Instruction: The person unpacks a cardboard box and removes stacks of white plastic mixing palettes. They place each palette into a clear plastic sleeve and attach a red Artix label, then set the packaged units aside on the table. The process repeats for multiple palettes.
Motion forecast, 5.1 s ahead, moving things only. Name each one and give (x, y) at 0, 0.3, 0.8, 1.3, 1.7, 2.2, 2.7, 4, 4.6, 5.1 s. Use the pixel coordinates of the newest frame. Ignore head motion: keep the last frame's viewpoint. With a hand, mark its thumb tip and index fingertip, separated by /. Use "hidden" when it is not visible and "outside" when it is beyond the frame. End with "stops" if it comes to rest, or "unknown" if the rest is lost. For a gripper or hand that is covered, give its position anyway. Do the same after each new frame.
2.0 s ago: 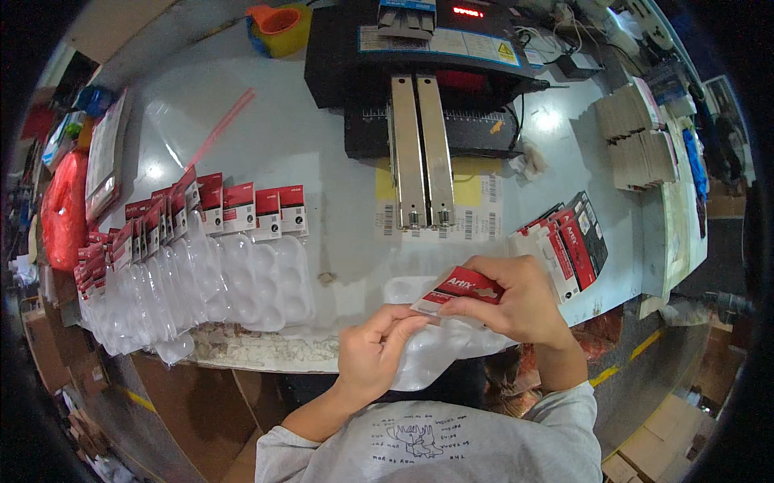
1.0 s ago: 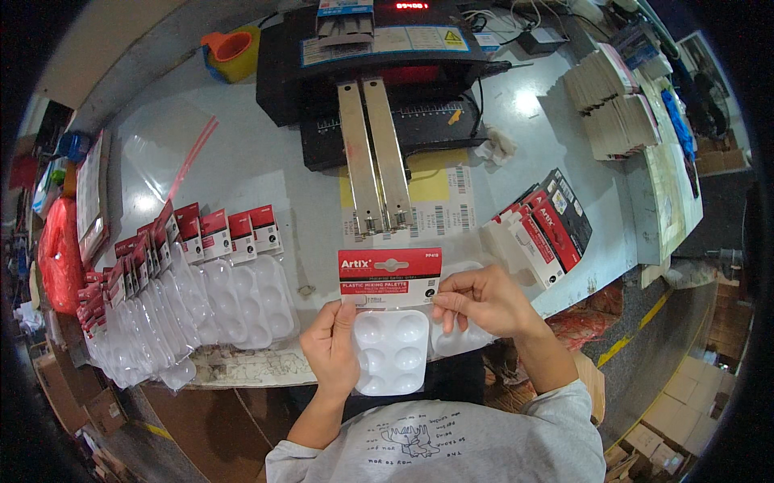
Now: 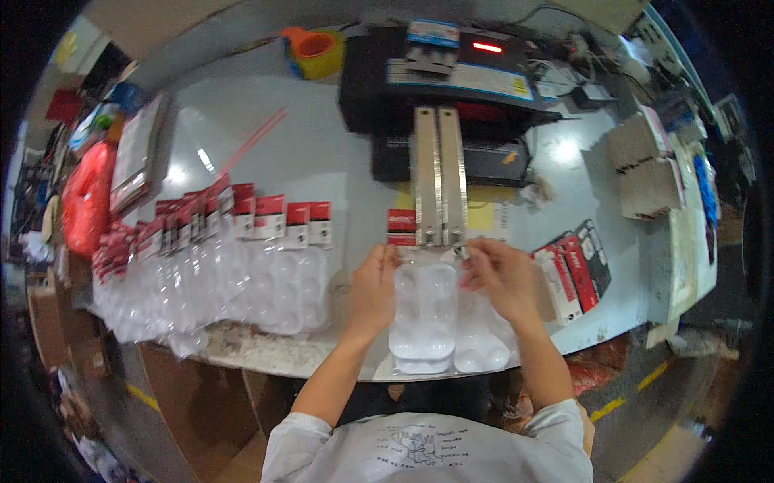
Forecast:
white palette in clear sleeve: (424, 312) (179, 302) (183, 281) hidden hidden hidden hidden hidden hidden hidden
red Artix header card: (417, 229) (143, 241) (175, 224) hidden hidden hidden hidden hidden hidden hidden
white palette in clear sleeve: (422, 360) (422, 360) (422, 360) (423, 338) (420, 365) (414, 360) (413, 356) (256, 303) (261, 272) (261, 272)
red Artix header card: hidden (578, 262) (573, 270) (587, 277) (458, 297) (437, 293) (430, 284) (229, 223) (263, 201) (263, 201)
white palette in clear sleeve: (483, 336) (483, 336) (483, 336) (483, 336) (483, 336) (483, 336) (483, 336) (483, 336) (483, 336) (426, 362)
red Artix header card: hidden hidden hidden hidden hidden hidden hidden (575, 265) (576, 271) (461, 304)
left hand: (381, 256)/(383, 266) (134, 266)/(142, 270) (403, 303)/(385, 297) (406, 302)/(394, 303) (415, 326)/(418, 319) (396, 312)/(401, 314) (385, 303)/(391, 307) (220, 263)/(223, 255) (407, 298)/(396, 297) (421, 329)/(421, 327)
right hand: (480, 256)/(475, 250) (563, 282)/(602, 244) (548, 292)/(595, 246) (558, 295)/(589, 255) (442, 319)/(453, 289) (462, 309)/(468, 305) (467, 315)/(460, 329) (564, 269)/(598, 240) (555, 286)/(593, 251) (450, 319)/(463, 295)

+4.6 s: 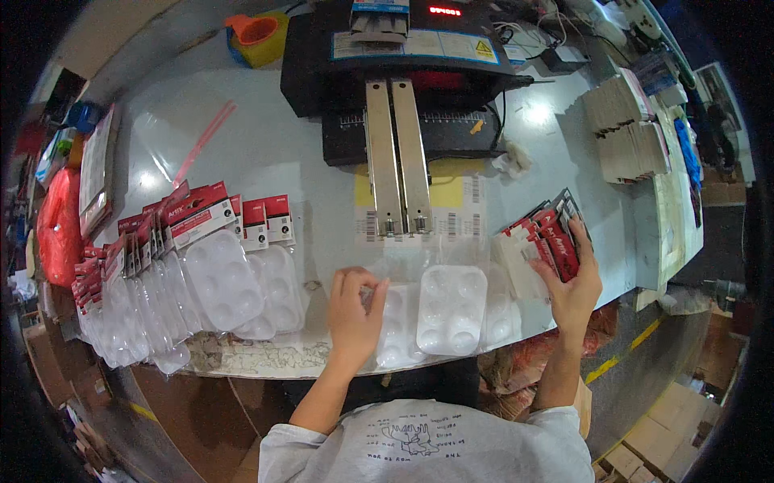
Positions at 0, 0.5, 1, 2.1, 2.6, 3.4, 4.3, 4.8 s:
white palette in clear sleeve: (451, 310) (401, 360) (416, 366) (398, 316) (399, 294) (177, 309) stops
red Artix header card: (559, 246) (433, 296) (434, 304) (388, 248) (384, 219) (158, 246) stops
white palette in clear sleeve: hidden hidden hidden hidden hidden (369, 312) (399, 333) (424, 369)
left hand: (379, 287)/(367, 287) (394, 323)/(394, 320) (398, 321)/(397, 324) (353, 264)/(364, 277) (350, 240)/(361, 259) (393, 281)/(367, 268) (361, 291)/(361, 296) (412, 331)/(421, 328)
right hand: (537, 261)/(575, 222) (423, 312)/(436, 284) (429, 314)/(437, 283) (436, 264)/(431, 276) (436, 237)/(429, 246) (526, 266)/(576, 217) (552, 247)/(570, 216) (522, 154)/(525, 147)

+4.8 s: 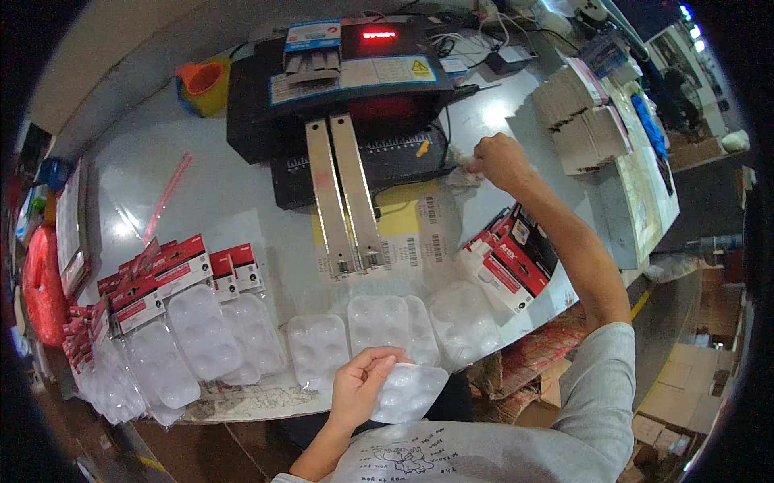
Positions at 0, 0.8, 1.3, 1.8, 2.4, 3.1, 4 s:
white palette in clear sleeve: (408, 392) (395, 378) (391, 389) (376, 378) (373, 366) (375, 335) (109, 378)
red Artix header card: (520, 250) (526, 244) (411, 329) (374, 311) (356, 294) (349, 263) (83, 335)
left hand: (389, 359)/(398, 354) (356, 341)/(369, 325) (370, 356)/(375, 354) (335, 344)/(338, 340) (320, 319)/(331, 331) (321, 296)/(330, 309) (88, 354)/(76, 354)
right hand: (476, 164)/(479, 156) (509, 258)/(534, 220) (401, 346)/(410, 322) (421, 329)/(421, 329) (407, 303)/(404, 312) (402, 279)/(401, 274) (520, 262)/(547, 217)

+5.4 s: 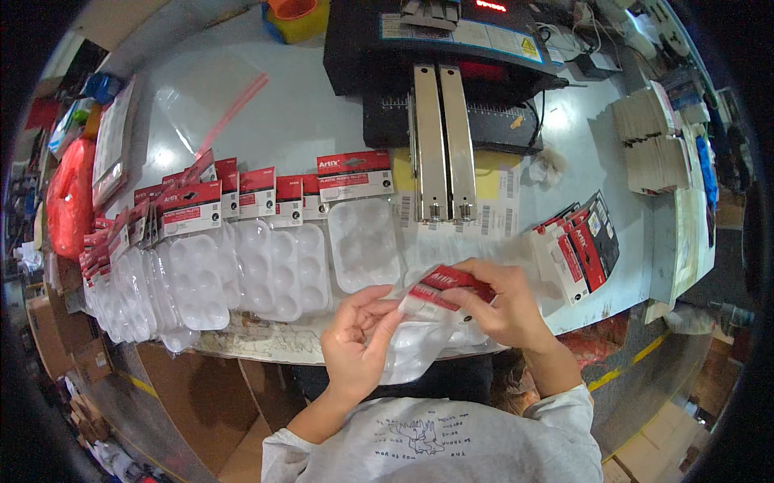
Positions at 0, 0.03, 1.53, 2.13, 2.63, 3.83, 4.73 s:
white palette in clear sleeve: (409, 348) (411, 345) (424, 338) (428, 281) (184, 300) (191, 273) (191, 273)
red Artix header card: (445, 293) (449, 290) (428, 267) (421, 204) (139, 238) (175, 200) (175, 200)
red Artix header card: hidden hidden hidden hidden (581, 238) (465, 259) (526, 285)
left hand: (395, 314)/(383, 288) (397, 312)/(385, 286) (387, 285)/(394, 293) (384, 221)/(391, 238) (120, 273)/(130, 274) (401, 281)/(392, 250) (416, 290)/(409, 280)
right hand: (449, 298)/(444, 276) (451, 296)/(447, 275) (474, 292)/(469, 290) (473, 221)/(466, 231) (570, 259)/(606, 218) (457, 276)/(478, 245) (494, 290)/(513, 235)

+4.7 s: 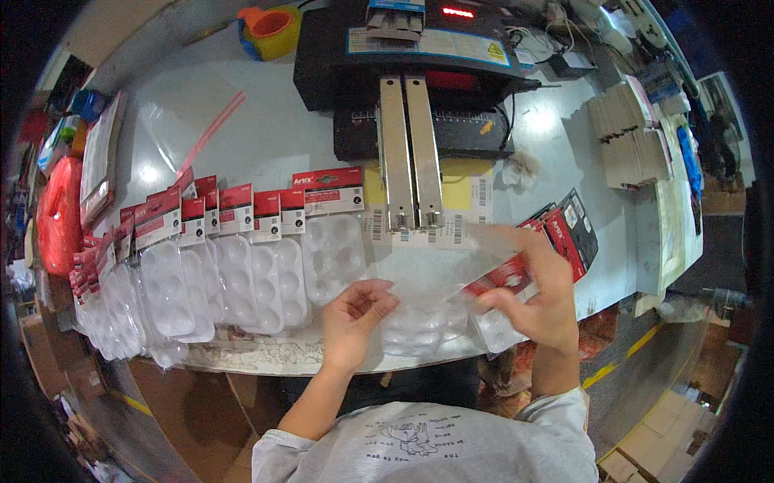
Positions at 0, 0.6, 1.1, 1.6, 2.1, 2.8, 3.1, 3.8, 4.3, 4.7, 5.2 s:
white palette in clear sleeve: (417, 328) (414, 345) (427, 343) (359, 330) (392, 336) (395, 331) (407, 324) (323, 280) (318, 260) stops
red Artix header card: (498, 287) (436, 287) (430, 307) (343, 260) (389, 265) (390, 264) (398, 255) (298, 202) (303, 191) stops
white palette in clear sleeve: (450, 324) (450, 324) (450, 324) (450, 324) (450, 324) (450, 324) (450, 324) (450, 324) (450, 324) (413, 342) (416, 353)
red Artix header card: hidden hidden hidden hidden hidden hidden hidden (564, 244) (566, 245) (582, 250) (452, 300)
left hand: (393, 299)/(386, 289) (398, 313)/(399, 307) (399, 323)/(394, 315) (295, 284)/(312, 286) (344, 290)/(357, 296) (349, 284)/(359, 297) (360, 271)/(367, 284) (281, 229)/(277, 233) (381, 301)/(353, 287) (403, 313)/(388, 309) (409, 323)/(410, 321)
right hand: (466, 295)/(482, 239) (430, 302)/(439, 273) (422, 320)/(447, 285) (428, 309)/(433, 272) (440, 302)/(436, 296) (443, 298)/(438, 295) (447, 275)/(438, 284) (539, 259)/(584, 218) (547, 267)/(587, 230) (550, 265)/(590, 230) (444, 316)/(455, 299)

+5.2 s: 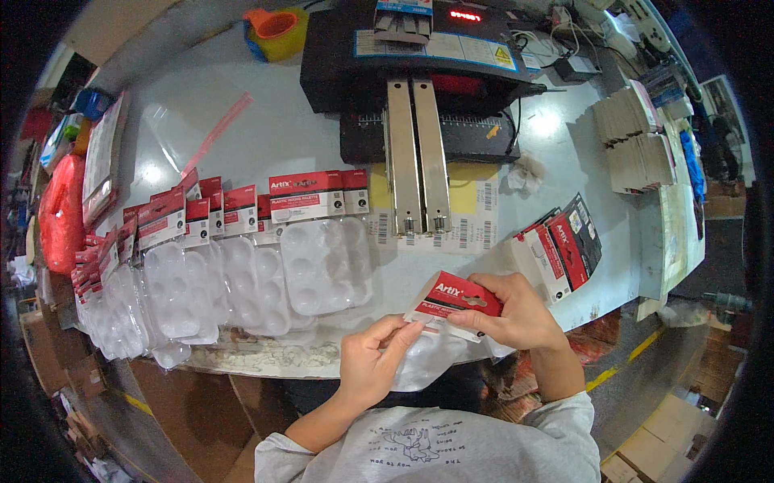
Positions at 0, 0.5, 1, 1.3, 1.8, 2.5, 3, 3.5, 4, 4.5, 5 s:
white palette in clear sleeve: (423, 359) (429, 359) (416, 354) (412, 313) (366, 308) (278, 289) stops
red Artix header card: (457, 304) (451, 299) (410, 275) (402, 237) (338, 222) (258, 219) stops
white palette in clear sleeve: hidden hidden hidden hidden (494, 316) (420, 335) (424, 350) (419, 355) (404, 344) (406, 295) (295, 288)
red Artix header card: hidden hidden (567, 249) (567, 249) (567, 249) (565, 244) (506, 294) (450, 304) (404, 270) (396, 219) (282, 216)
left hand: (414, 327)/(415, 325) (403, 318)/(404, 316) (371, 294)/(380, 302) (363, 251)/(371, 272) (312, 245)/(313, 246) (410, 295)/(396, 284) (412, 311)/(415, 313) (406, 316)/(405, 318) (368, 288)/(372, 299) (359, 248)/(362, 259) (400, 295)/(381, 277)
right hand: (450, 321)/(460, 303) (462, 309)/(472, 290) (457, 295)/(453, 304) (448, 253)/(442, 263) (492, 284)/(500, 269) (557, 261)/(600, 222) (497, 305)/(506, 264) (452, 310)/(455, 287) (454, 294)/(450, 303) (457, 247)/(457, 244) (543, 256)/(581, 217)

